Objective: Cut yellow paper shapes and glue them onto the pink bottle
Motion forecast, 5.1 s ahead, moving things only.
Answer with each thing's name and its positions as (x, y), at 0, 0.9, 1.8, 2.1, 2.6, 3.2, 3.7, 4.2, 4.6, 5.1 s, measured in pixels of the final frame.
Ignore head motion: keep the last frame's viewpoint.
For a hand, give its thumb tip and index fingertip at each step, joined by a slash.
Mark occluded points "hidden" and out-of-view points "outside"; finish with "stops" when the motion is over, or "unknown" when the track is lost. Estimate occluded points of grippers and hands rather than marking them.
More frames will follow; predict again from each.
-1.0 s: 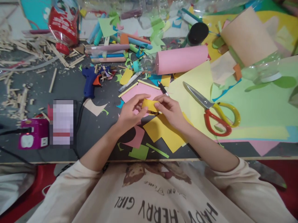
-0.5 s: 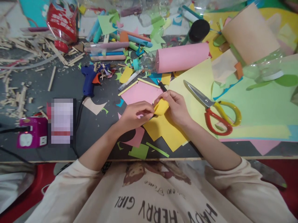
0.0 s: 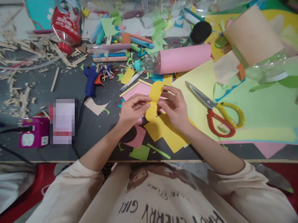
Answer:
blue hot glue gun: (92, 77) (92, 77) (92, 77) (92, 73) (112, 77) (126, 91) (129, 93) (129, 92) (126, 90) (124, 89)
left hand: (150, 104)/(151, 102) (147, 106)/(148, 98) (102, 82)/(93, 74) (104, 84)/(89, 81) (123, 96)/(106, 74) (127, 101)/(122, 93) (128, 102)/(123, 92) (127, 102)/(123, 92) (125, 101)/(122, 89) (125, 99)/(119, 90)
right hand: (157, 103)/(159, 90) (152, 109)/(148, 96) (152, 106)/(150, 94) (152, 106)/(151, 91) (153, 105)/(152, 89) (154, 107)/(152, 86) (153, 107)/(152, 87) (153, 107)/(152, 86) (153, 105)/(153, 84) (154, 105)/(154, 84)

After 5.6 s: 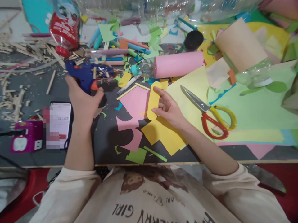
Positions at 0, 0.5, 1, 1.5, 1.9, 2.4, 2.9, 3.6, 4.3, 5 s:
blue hot glue gun: (85, 73) (81, 82) stops
second yellow rounded paper strip: (124, 80) (124, 80) (124, 80) (125, 83) (147, 108) (149, 108) (150, 107) (151, 103) stops
left hand: (103, 89)/(86, 79) (113, 89)/(112, 86) (116, 94)/(125, 88) (119, 92)/(121, 92) (144, 113)/(147, 115) (147, 115)/(150, 116) (147, 115)/(152, 117) (149, 115)/(151, 116) (146, 114)/(151, 113) (144, 111)/(153, 111)
right hand: (151, 109)/(150, 89) (151, 109)/(149, 88) (150, 110)/(149, 89) (150, 110)/(149, 89) (149, 111)/(148, 90) (149, 111)/(148, 90) (148, 112)/(147, 91) (148, 113)/(146, 91) stops

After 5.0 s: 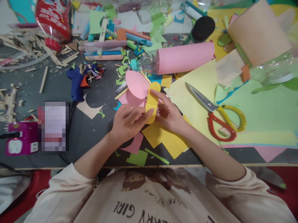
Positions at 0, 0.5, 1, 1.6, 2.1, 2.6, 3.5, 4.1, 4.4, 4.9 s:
yellow rounded paper strip: (152, 102) (152, 102) (152, 103) (153, 103) (150, 102) (148, 105) (149, 115) (145, 115) (148, 112) (149, 119)
second yellow rounded paper strip: (152, 103) (152, 103) (152, 103) (153, 103) (150, 102) (149, 105) (149, 115) (145, 115) (148, 112) (149, 119)
left hand: (145, 113)/(155, 112) (145, 112)/(154, 112) (142, 112)/(157, 111) (138, 110)/(146, 106) (147, 112)/(144, 112) (142, 111)/(140, 111) (152, 115)/(143, 119) (145, 107)/(144, 117) (148, 110)/(143, 116) (153, 115)/(147, 117)
right hand: (151, 115)/(146, 91) (151, 115)/(146, 91) (151, 116)/(146, 91) (150, 115)/(148, 90) (151, 116)/(149, 97) (170, 99)/(171, 100) (147, 117)/(149, 118) (148, 114)/(152, 118) (149, 112)/(154, 116) (151, 113)/(152, 116)

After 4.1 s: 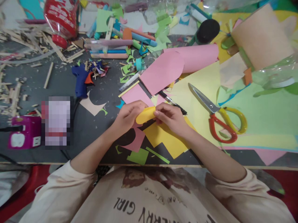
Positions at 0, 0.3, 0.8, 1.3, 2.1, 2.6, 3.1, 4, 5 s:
yellow rounded paper strip: (148, 113) (150, 111) (152, 117) (151, 113) (151, 118) (150, 120) (151, 120) (149, 118) (151, 117)
second yellow rounded paper strip: (148, 113) (150, 111) (152, 117) (151, 113) (151, 118) (150, 120) (151, 120) (149, 118) (151, 117)
left hand: (149, 106)/(147, 115) (151, 108)/(146, 114) (156, 113)/(150, 116) (154, 112)/(150, 115) (153, 111)/(149, 116) (155, 110)/(149, 116) (156, 111)/(149, 117) (150, 111)/(150, 114) (149, 110)/(149, 114)

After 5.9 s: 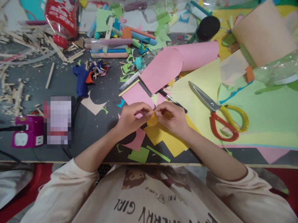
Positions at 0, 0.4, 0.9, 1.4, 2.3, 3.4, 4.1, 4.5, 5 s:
yellow rounded paper strip: (152, 120) (150, 115) (151, 119) (151, 117) (151, 116) (151, 115) (150, 114) (151, 111) (152, 110)
second yellow rounded paper strip: (152, 120) (150, 115) (151, 119) (151, 117) (151, 116) (151, 115) (150, 114) (151, 111) (152, 109)
left hand: (152, 111)/(151, 115) (146, 108)/(145, 111) (158, 111)/(150, 115) (158, 109)/(149, 113) (156, 109)/(148, 112) (152, 109)/(148, 112) (151, 105)/(149, 108) (150, 103)/(150, 102) (150, 109)/(151, 105)
right hand: (155, 111)/(155, 116) (157, 108)/(157, 110) (153, 111)/(154, 115) (153, 110)/(155, 114) (153, 110)/(156, 114) (155, 110)/(157, 112) (156, 104)/(157, 114) (147, 114)/(159, 118) (148, 112)/(158, 120)

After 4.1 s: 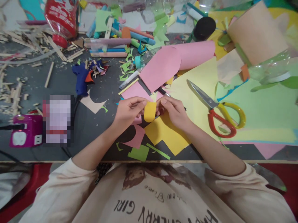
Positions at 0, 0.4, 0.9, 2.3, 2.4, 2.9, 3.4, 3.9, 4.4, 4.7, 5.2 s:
second yellow rounded paper strip: (150, 111) (150, 109) (151, 107) (151, 110) (151, 110) (154, 107) (151, 111) (151, 107) stops
left hand: (150, 102)/(149, 106) (150, 101)/(149, 100) (149, 107)/(150, 103) (146, 106)/(147, 105) (146, 106)/(146, 106) (151, 109)/(148, 105) (152, 106)/(147, 106) (154, 107)/(148, 108) (152, 105)/(144, 108) (152, 106)/(143, 109) (151, 106)/(146, 113)
right hand: (156, 101)/(156, 111) (147, 111)/(158, 116) (148, 109)/(157, 117) (147, 113)/(153, 120) (147, 114)/(153, 120) (148, 111)/(154, 116) (151, 114)/(153, 118) (149, 109)/(153, 111) (150, 109)/(155, 112) (150, 109)/(156, 113) (154, 104)/(158, 112)

